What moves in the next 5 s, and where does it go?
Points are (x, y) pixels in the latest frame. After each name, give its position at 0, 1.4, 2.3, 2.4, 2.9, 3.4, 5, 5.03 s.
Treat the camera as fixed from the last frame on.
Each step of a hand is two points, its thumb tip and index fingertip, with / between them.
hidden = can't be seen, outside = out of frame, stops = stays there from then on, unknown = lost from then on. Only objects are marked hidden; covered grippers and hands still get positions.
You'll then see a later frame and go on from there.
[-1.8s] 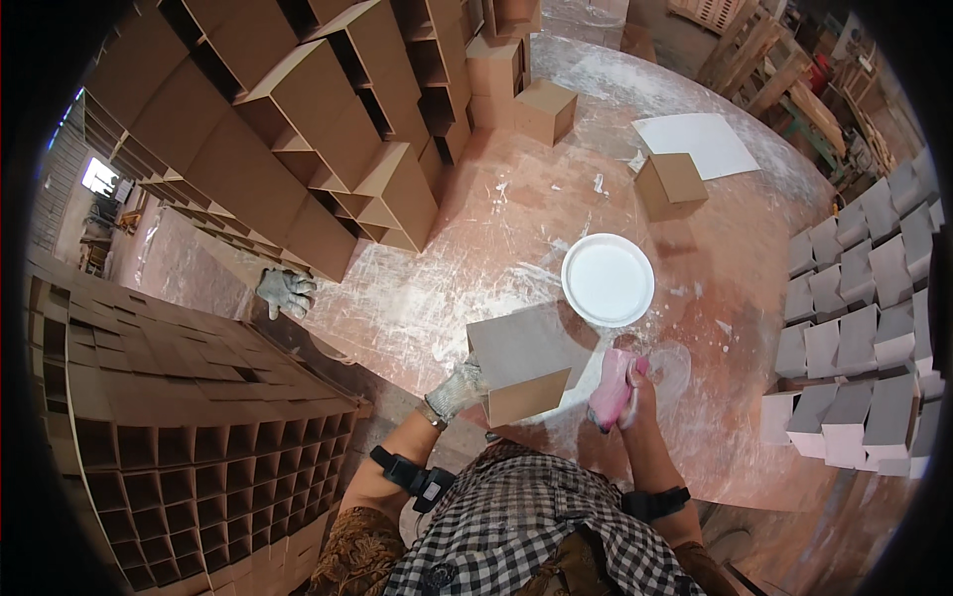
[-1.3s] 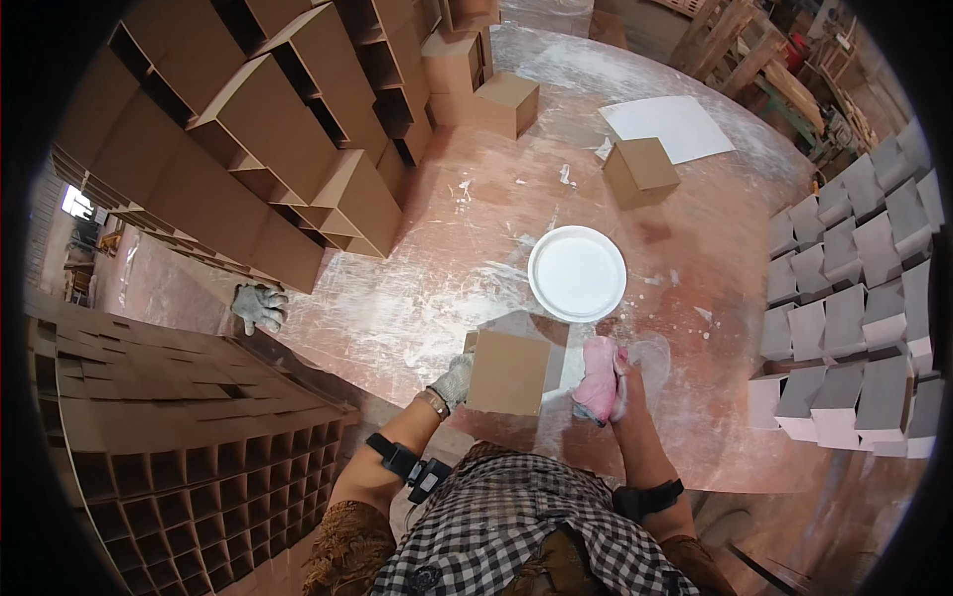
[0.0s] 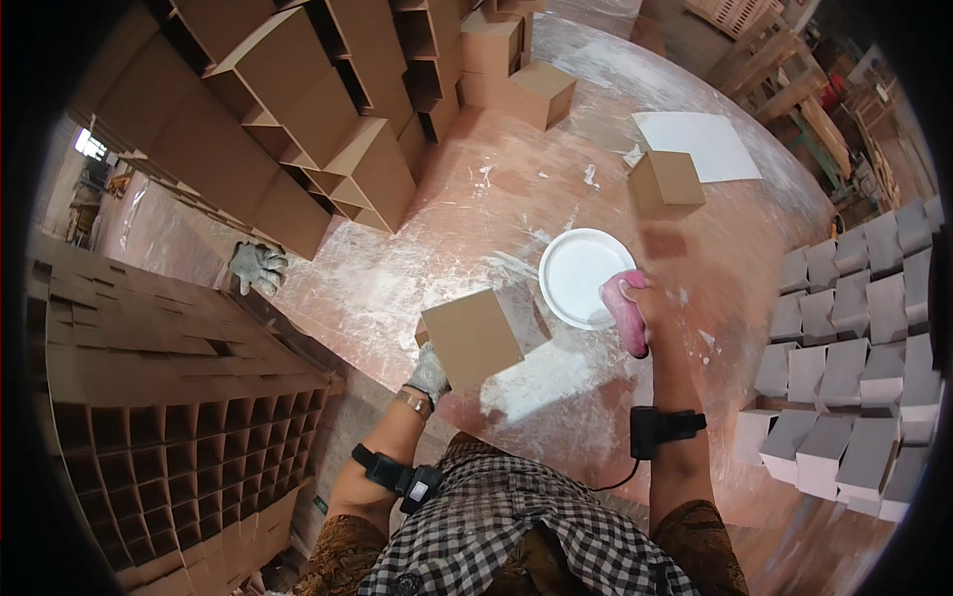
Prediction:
small partly painted MDF box: (469, 340) (487, 342) (488, 342) (478, 343) (494, 339) (494, 340) (481, 346) (480, 345)
pink paint applicator pad: (625, 310) (504, 379) (501, 300) (485, 313) (479, 373) (493, 375) (509, 295) (507, 306)
left hand: (471, 344)/(477, 339) (489, 353)/(490, 333) (493, 349)/(494, 328) (492, 351)/(492, 327) (497, 355)/(497, 334) (494, 350)/(493, 332) (474, 343)/(483, 336) (471, 343)/(482, 335)
right hand: (622, 283)/(620, 281) (511, 363)/(506, 344) (501, 313)/(493, 288) (496, 330)/(485, 306) (490, 362)/(478, 340) (499, 364)/(483, 343) (510, 305)/(507, 280) (509, 309)/(505, 283)

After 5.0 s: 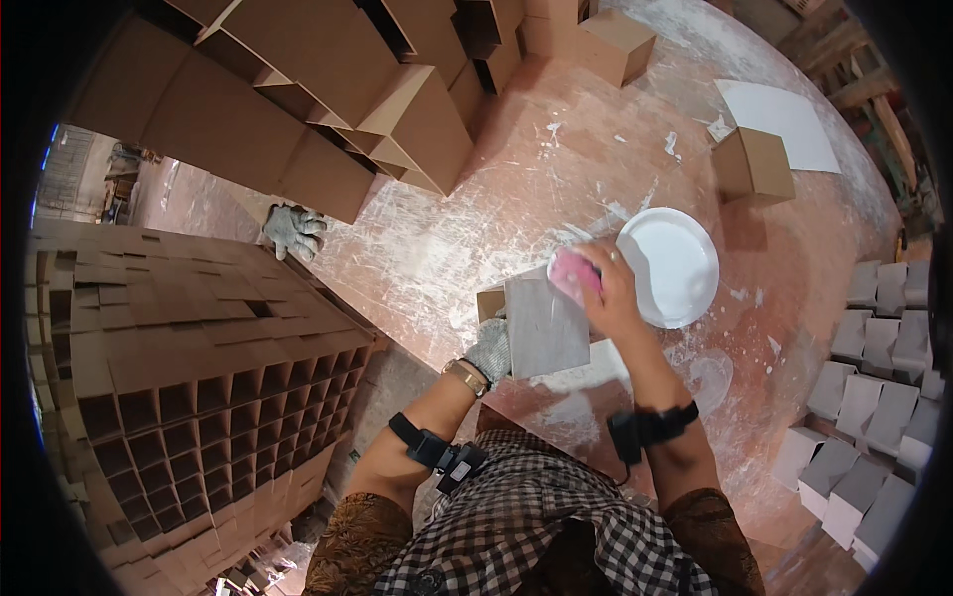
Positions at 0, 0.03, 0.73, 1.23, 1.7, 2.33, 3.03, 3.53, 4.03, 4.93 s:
small partly painted MDF box: (538, 323) (537, 323) (540, 318) (543, 322) (545, 318) (549, 317) (563, 308) (575, 312) (560, 308) (550, 311)
pink paint applicator pad: (575, 277) (572, 290) (564, 316) (541, 289) (552, 398) (549, 402) (568, 388) (590, 369) (598, 385) (617, 405)
left hand: (529, 321)/(540, 311) (527, 321)/(539, 311) (535, 317)/(543, 306) (547, 331)/(550, 310) (548, 326)/(541, 288) (555, 320)/(551, 285) (570, 312)/(562, 286) (585, 307)/(579, 295) (568, 312)/(559, 287) (561, 315)/(547, 288)
right hand: (576, 288)/(574, 259) (574, 292)/(572, 263) (568, 317)/(564, 291) (554, 290)/(539, 262) (564, 393)/(556, 371) (556, 405)/(543, 386) (589, 385)/(571, 369) (605, 370)/(595, 359) (613, 395)/(592, 366) (623, 412)/(620, 390)

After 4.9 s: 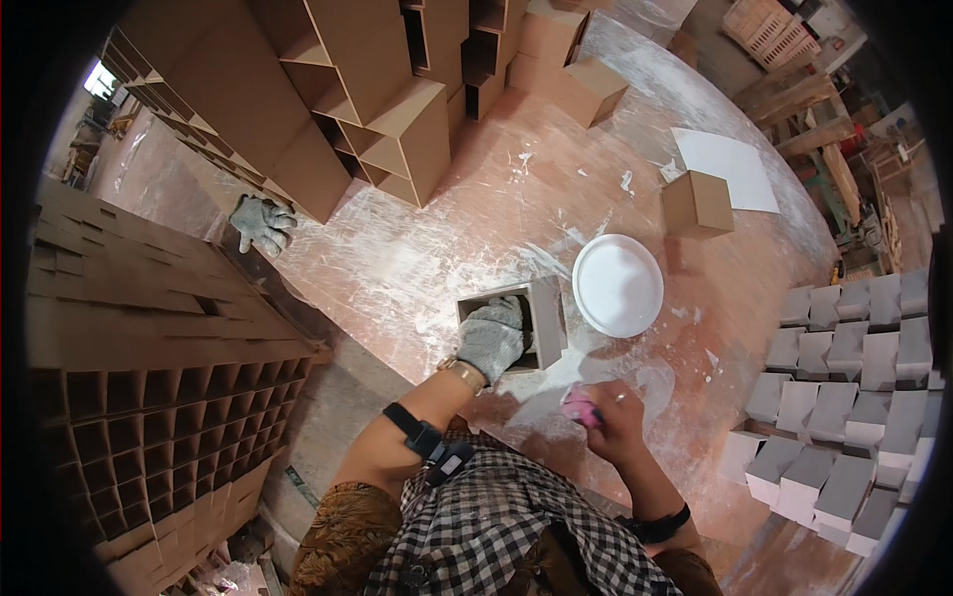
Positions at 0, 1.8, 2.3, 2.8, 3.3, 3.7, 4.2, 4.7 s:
small partly painted MDF box: (512, 325) (520, 374) (506, 366) (477, 356) (479, 336) (492, 354) (497, 335) (495, 334)
pink paint applicator pad: (579, 407) (582, 383) (630, 368) (613, 383) (598, 388) (635, 332) (645, 313) (635, 310)
left hand: (522, 328)/(510, 304) (524, 394)/(533, 366) (502, 381)/(506, 342) (473, 371)/(480, 341) (471, 329)/(478, 315) (492, 351)/(490, 333) (496, 335)/(492, 325) (496, 334)/(497, 324)
right hand: (584, 413)/(583, 392) (590, 368)/(591, 345) (652, 349)/(648, 326) (641, 364)/(629, 348) (621, 366)/(614, 352) (636, 320)/(638, 312) (643, 299)/(644, 299) (633, 307)/(640, 307)

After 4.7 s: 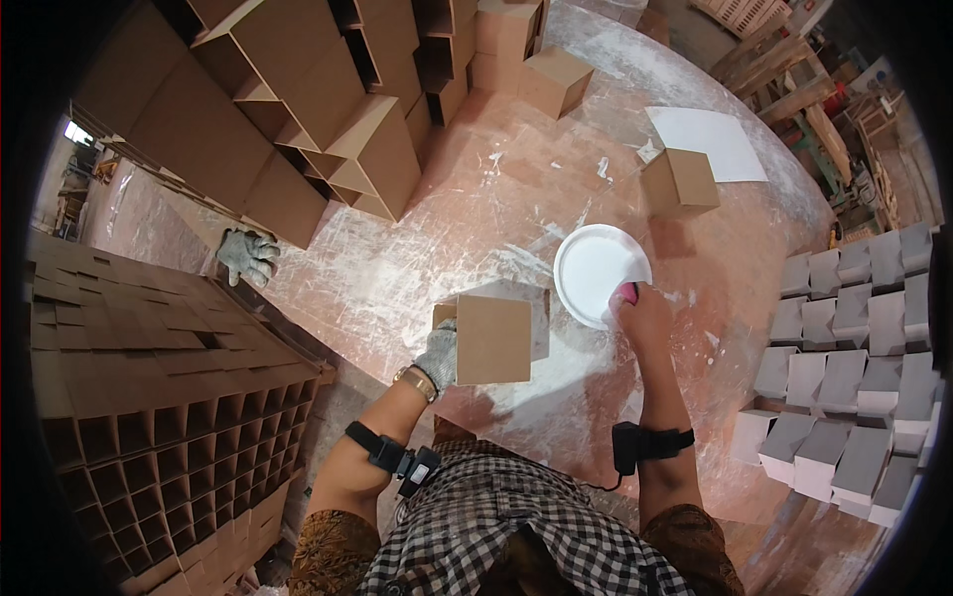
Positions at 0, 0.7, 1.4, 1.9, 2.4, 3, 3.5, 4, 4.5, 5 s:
pink paint applicator pad: (625, 299) (619, 373) (520, 328) (523, 314) (498, 386) (522, 294) (488, 341) (499, 387) (508, 393) (527, 365)
left hand: (486, 340)/(487, 329) (489, 343)/(487, 325) (498, 338)/(493, 318) (496, 346)/(492, 328) (503, 339)/(500, 318) (502, 341)/(498, 319) (505, 338)/(498, 315) (506, 345)/(498, 321) (508, 343)/(502, 316) (484, 328)/(493, 318)
right hand: (623, 298)/(631, 296) (633, 350)/(615, 330) (528, 326)/(530, 300) (528, 324)/(528, 301) (510, 364)/(505, 343) (520, 312)/(514, 290) (502, 344)/(493, 323) (507, 377)/(492, 359) (520, 384)/(499, 366) (535, 360)/(528, 338)

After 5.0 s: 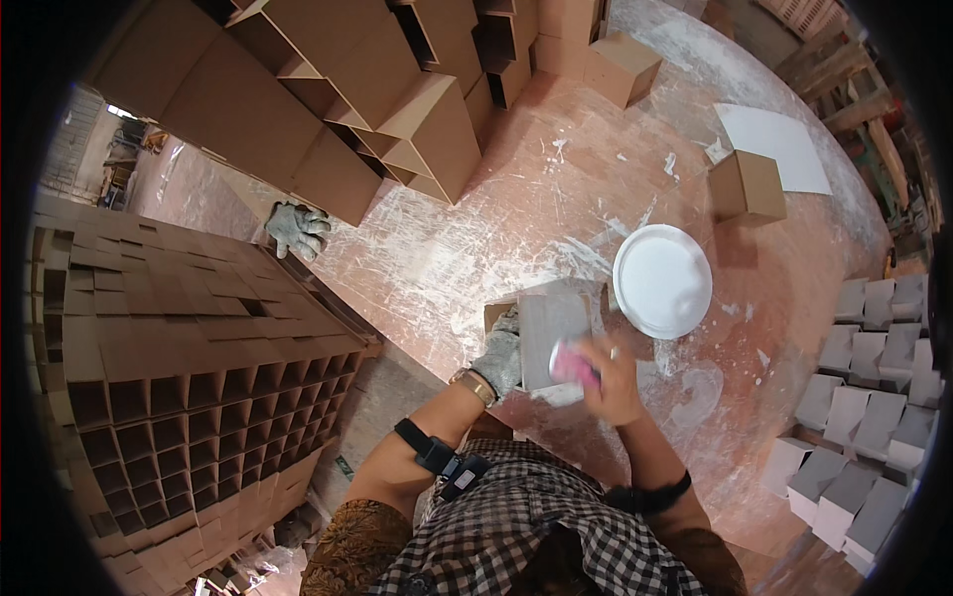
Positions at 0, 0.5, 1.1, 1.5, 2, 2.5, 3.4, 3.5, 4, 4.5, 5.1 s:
pink paint applicator pad: (573, 367) (598, 326) (596, 313) (596, 292) (595, 294) (613, 342) (601, 312) (596, 363) (601, 386) (584, 374) (589, 284)
left hand: (534, 321)/(544, 311) (545, 335)/(546, 316) (544, 343)/(545, 320) (541, 334)/(545, 319) (546, 341)/(546, 320) (538, 337)/(542, 317) (542, 328)/(549, 312) stops
right hand: (583, 362)/(578, 339) (603, 325)/(604, 307) (608, 318)/(605, 300) (603, 301)/(601, 283) (599, 297)/(598, 277) (620, 343)/(616, 320) (607, 320)/(608, 298) (607, 361)/(606, 341) (604, 372)/(610, 360) (594, 359)/(595, 337) (589, 289)/(593, 270)

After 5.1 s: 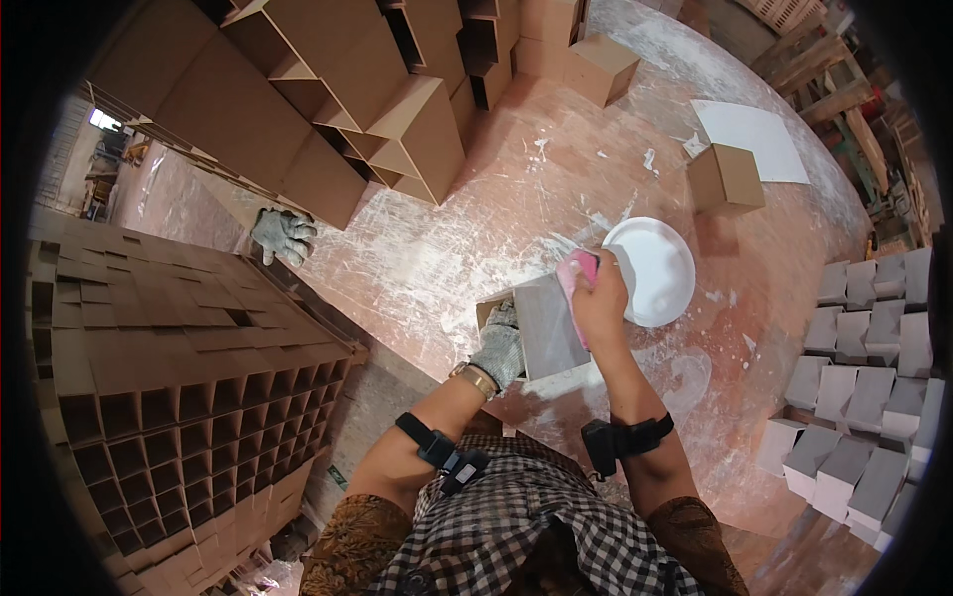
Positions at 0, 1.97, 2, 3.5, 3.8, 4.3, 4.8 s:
pink paint applicator pad: (576, 277) (531, 278) (531, 275) (580, 374) (612, 351) (552, 384) (565, 303)
left hand: (534, 324)/(536, 307) (541, 333)/(538, 314) (542, 334)/(538, 316) (544, 328)/(546, 311) (552, 330)/(549, 306) (571, 346)/(567, 312) (569, 317)/(565, 305)
right hand: (577, 282)/(579, 263) (533, 286)/(531, 259) (533, 283)/(531, 257) (582, 377)/(578, 360) (606, 354)/(608, 328) (567, 385)/(546, 359) (578, 302)/(564, 282)

